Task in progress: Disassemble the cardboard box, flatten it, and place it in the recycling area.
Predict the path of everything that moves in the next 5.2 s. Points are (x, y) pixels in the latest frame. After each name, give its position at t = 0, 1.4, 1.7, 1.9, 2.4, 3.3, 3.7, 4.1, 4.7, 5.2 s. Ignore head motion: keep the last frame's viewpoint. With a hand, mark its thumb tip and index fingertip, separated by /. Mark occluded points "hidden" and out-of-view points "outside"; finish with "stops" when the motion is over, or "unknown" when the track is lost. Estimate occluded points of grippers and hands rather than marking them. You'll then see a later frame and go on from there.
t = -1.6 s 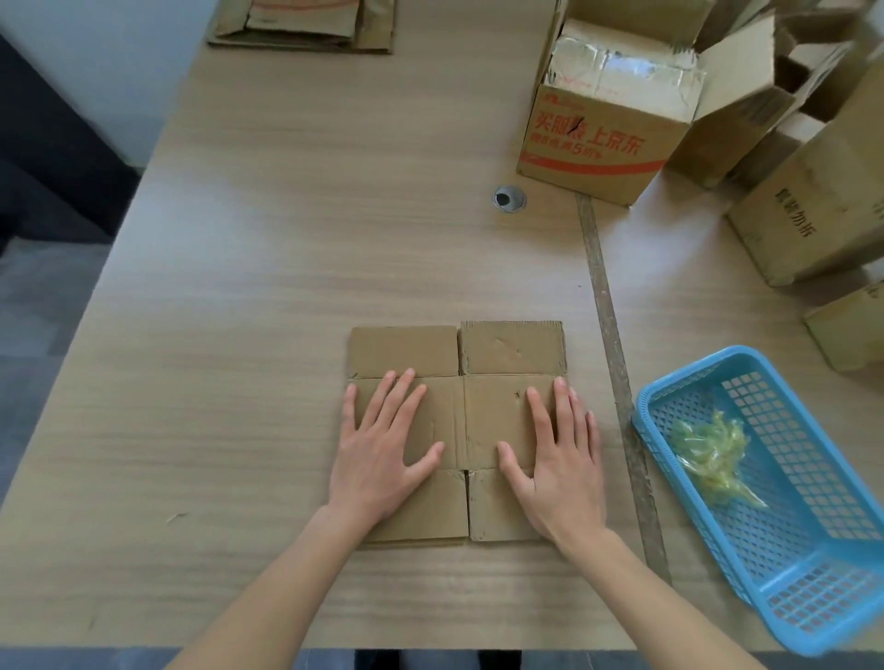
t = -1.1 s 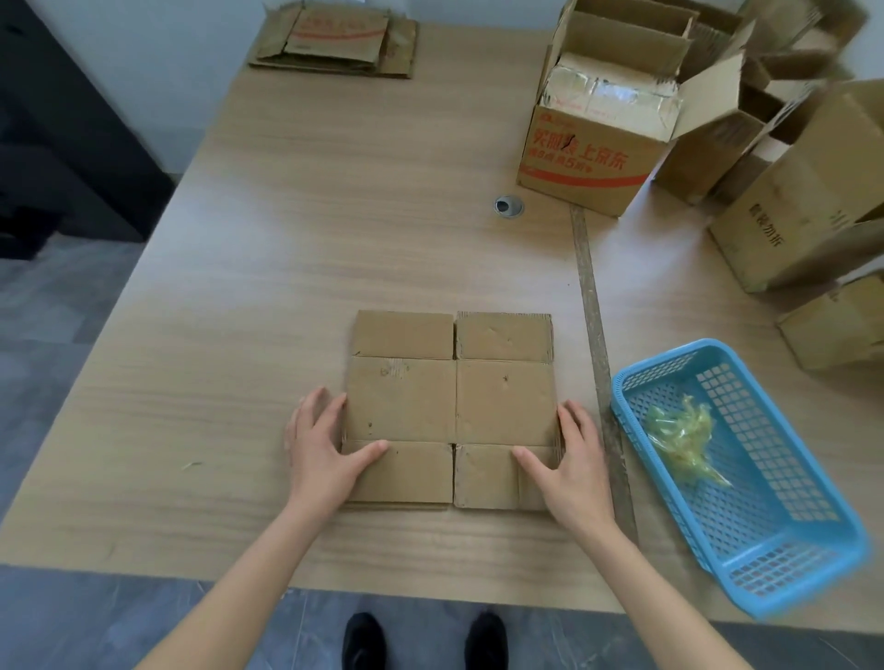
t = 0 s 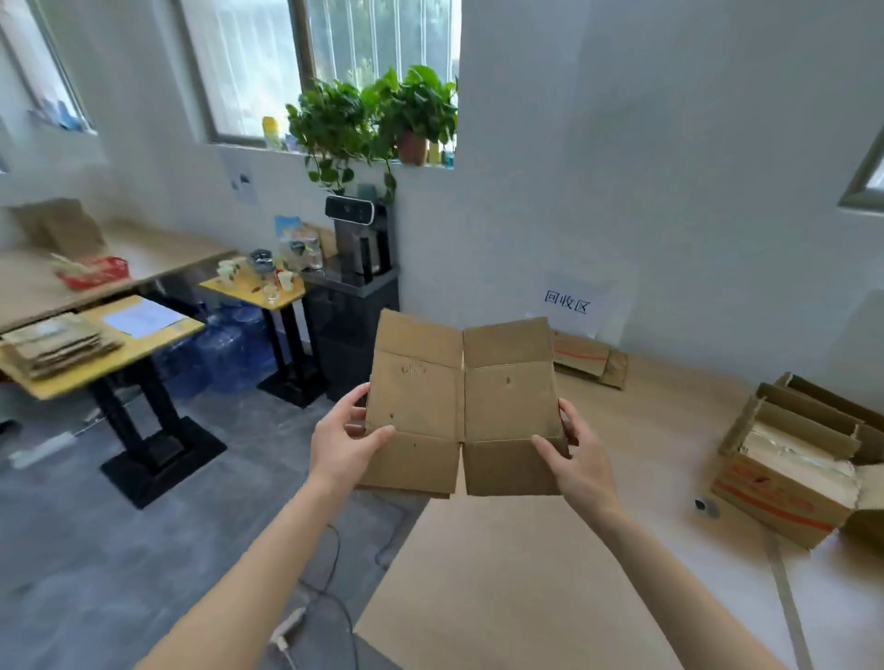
plain flattened cardboard box: (463, 405) (398, 254) (448, 256) (487, 259) (565, 308) (569, 388) (568, 390) (570, 371) (582, 364) (582, 364)
left hand: (394, 425)/(371, 381) (322, 237)/(311, 212) (367, 233)/(362, 208) (406, 229)/(402, 208) (507, 267)/(507, 252) (538, 344)/(535, 335) (539, 345)/(536, 338) (544, 321)/(539, 314) (532, 276)/(537, 258) (603, 261)/(623, 228)
right hand: (533, 443)/(556, 402) (404, 247)/(427, 229) (442, 246)/(468, 230) (478, 250)/(505, 234) (569, 291)/(588, 281) (595, 363)/(610, 361) (597, 364)/(611, 363) (592, 340)/(610, 337) (562, 286)/(585, 271) (647, 278)/(692, 250)

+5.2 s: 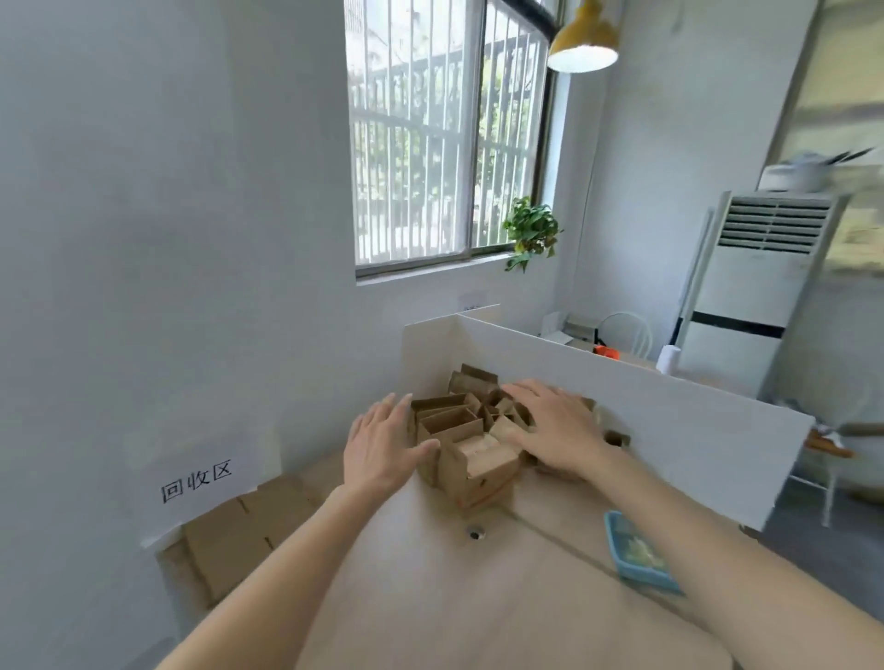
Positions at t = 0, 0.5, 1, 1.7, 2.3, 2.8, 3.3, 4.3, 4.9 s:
small cardboard box with white label: (616, 443) (616, 443) (616, 443) (616, 443) (616, 443) (616, 443) (620, 453) (566, 539) (590, 616)
left hand: (436, 434)/(406, 388) (696, 430)/(653, 384) (721, 436)/(686, 395) (649, 435)/(624, 412) (643, 470)/(617, 441) (629, 474)/(608, 443) (630, 470)/(606, 435) (601, 561)/(534, 540) (597, 638)/(551, 620)
right hand: (503, 427)/(502, 383) (779, 452)/(768, 407) (813, 458)/(803, 419) (701, 421)/(693, 402) (657, 458)/(646, 446) (644, 471)/(633, 458) (643, 471)/(635, 450) (589, 538)/(564, 504) (602, 602)/(581, 584)

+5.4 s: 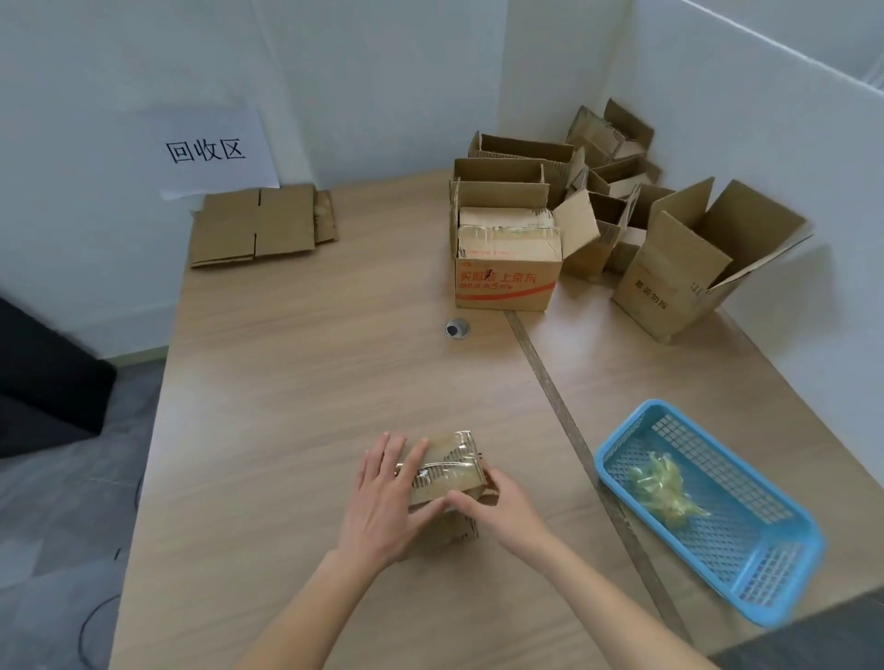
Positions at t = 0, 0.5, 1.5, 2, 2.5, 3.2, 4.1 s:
small cardboard box with white label: (442, 483) (448, 502) (444, 503) (446, 504) (452, 508) (462, 531) (479, 531)
strip of clear packing tape: (445, 466) (452, 478) (455, 477) (457, 479) (462, 486) (482, 492) (499, 507)
left hand: (447, 496)/(423, 436) (470, 517)/(432, 464) (465, 519)/(432, 465) (469, 522)/(433, 465) (469, 530)/(437, 473) (489, 535)/(447, 462) (488, 550)/(450, 460)
right hand: (449, 500)/(462, 473) (480, 518)/(485, 519) (478, 469)/(475, 469) (465, 495)/(469, 479) (472, 486)/(474, 477) (483, 489)/(484, 501) (509, 523)/(516, 517)

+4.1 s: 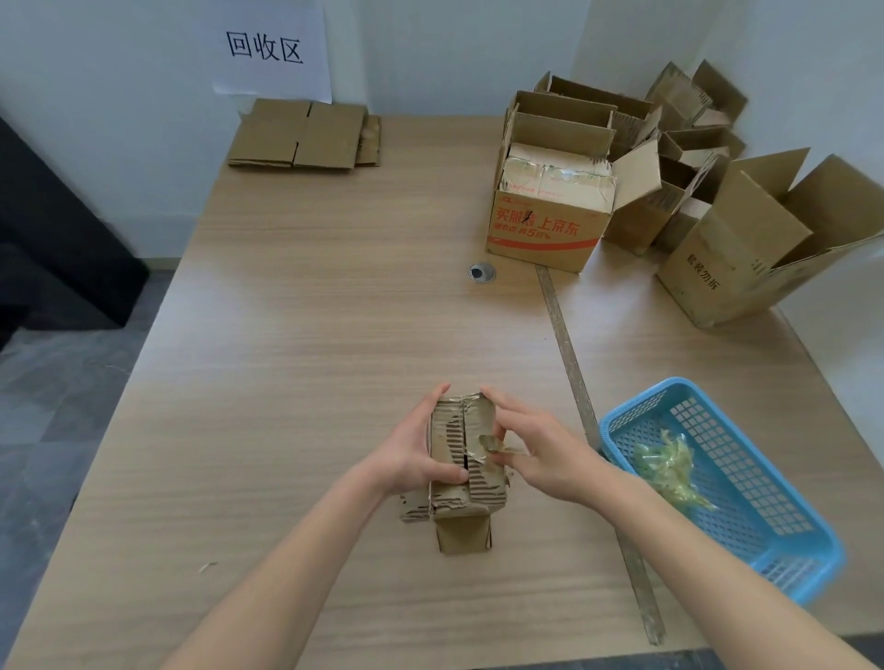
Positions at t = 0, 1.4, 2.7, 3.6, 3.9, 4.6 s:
small cardboard box with white label: (460, 467) (485, 468) (507, 455) stops
strip of clear packing tape: (486, 439) (536, 451) (579, 432) (545, 434) (555, 439) (555, 437)
left hand: (464, 480)/(445, 386) (482, 515)/(477, 411) (510, 494)/(502, 404) stops
right hand: (493, 459)/(502, 452) (541, 456)/(533, 448) (532, 454)/(551, 455) (563, 459)/(553, 444) (538, 473)/(557, 462) (565, 458)/(568, 464)

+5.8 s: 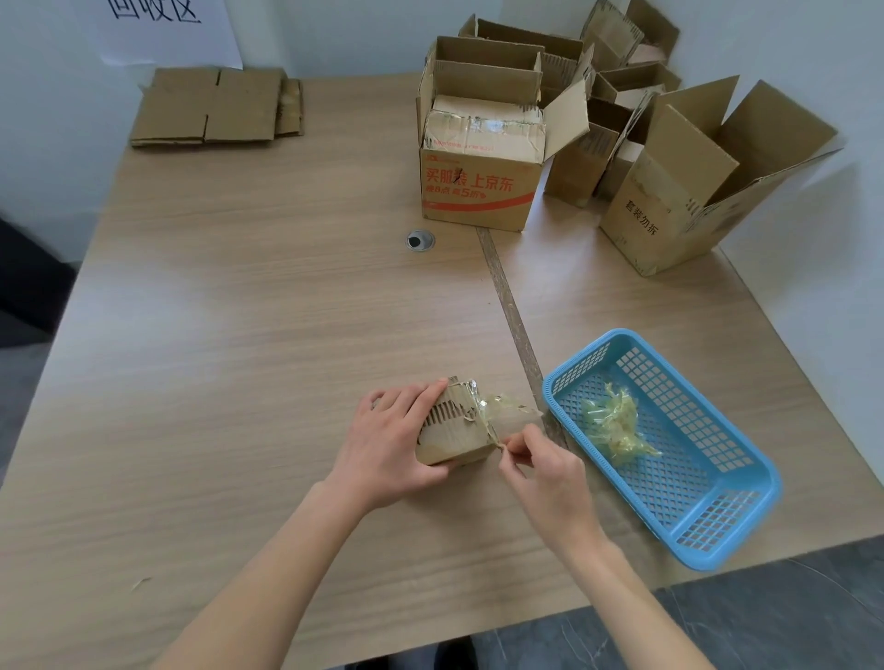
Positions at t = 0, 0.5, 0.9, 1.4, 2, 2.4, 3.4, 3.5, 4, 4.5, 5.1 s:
small cardboard box with white label: (447, 427) (454, 428) (453, 430) (456, 440) (458, 441) (463, 442) (469, 436) (470, 436) (468, 437) (469, 438) (441, 452)
strip of clear packing tape: (497, 413) (483, 391) (482, 385) (490, 388) (477, 383) (531, 374) (603, 409) (603, 412) (600, 385) (617, 376) (622, 373)
left hand: (451, 466)/(441, 382) (454, 469)/(452, 381) (451, 473)/(453, 386) (451, 485)/(465, 402) (453, 485)/(464, 401) (452, 486)/(468, 406) (465, 481)/(469, 396) (466, 481)/(470, 396) (470, 479)/(469, 392) (468, 478)/(469, 392) (418, 411)/(429, 413)
right hand: (505, 457)/(513, 461) (503, 391)/(505, 393) (501, 431)/(486, 416) (498, 375)/(498, 379) (497, 419)/(479, 403) (538, 360)/(536, 356) (594, 429)/(600, 403) (601, 424)/(598, 377) (573, 420)/(581, 389) (591, 413)/(607, 379) (503, 467)/(496, 445)

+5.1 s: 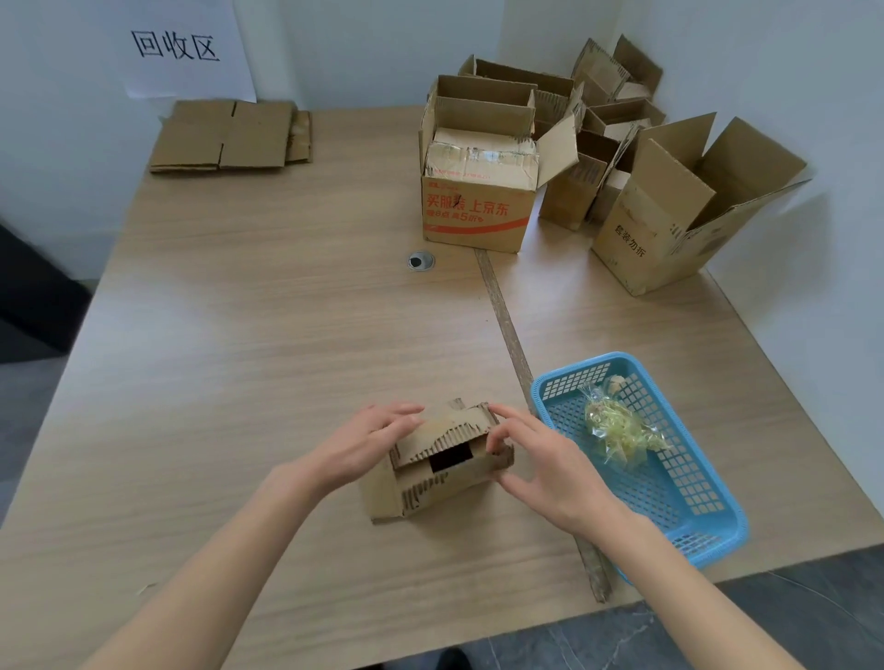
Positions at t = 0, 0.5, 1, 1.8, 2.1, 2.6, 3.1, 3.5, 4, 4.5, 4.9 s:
small cardboard box with white label: (439, 460) (447, 470) (441, 438) (417, 431) (427, 426) (418, 442) (411, 446) (410, 446) (411, 443) (419, 440) (370, 351)
left hand: (418, 421)/(429, 424) (455, 476)/(432, 421) (372, 433)/(386, 386) (377, 481)/(366, 436) (393, 440)/(365, 408) (388, 460)/(357, 405) (390, 460)/(366, 414) (399, 447)/(380, 403) (398, 444)/(355, 399) (384, 482)/(343, 432) (326, 396)/(269, 335)
right hand: (498, 475)/(491, 452) (462, 473)/(495, 442) (521, 408)/(489, 372) (457, 446)/(471, 406) (466, 444)/(460, 413) (482, 443)/(477, 394) (448, 461)/(458, 407) (433, 440)/(437, 396) (432, 436)/(444, 391) (459, 461)/(496, 413) (422, 375)/(463, 320)

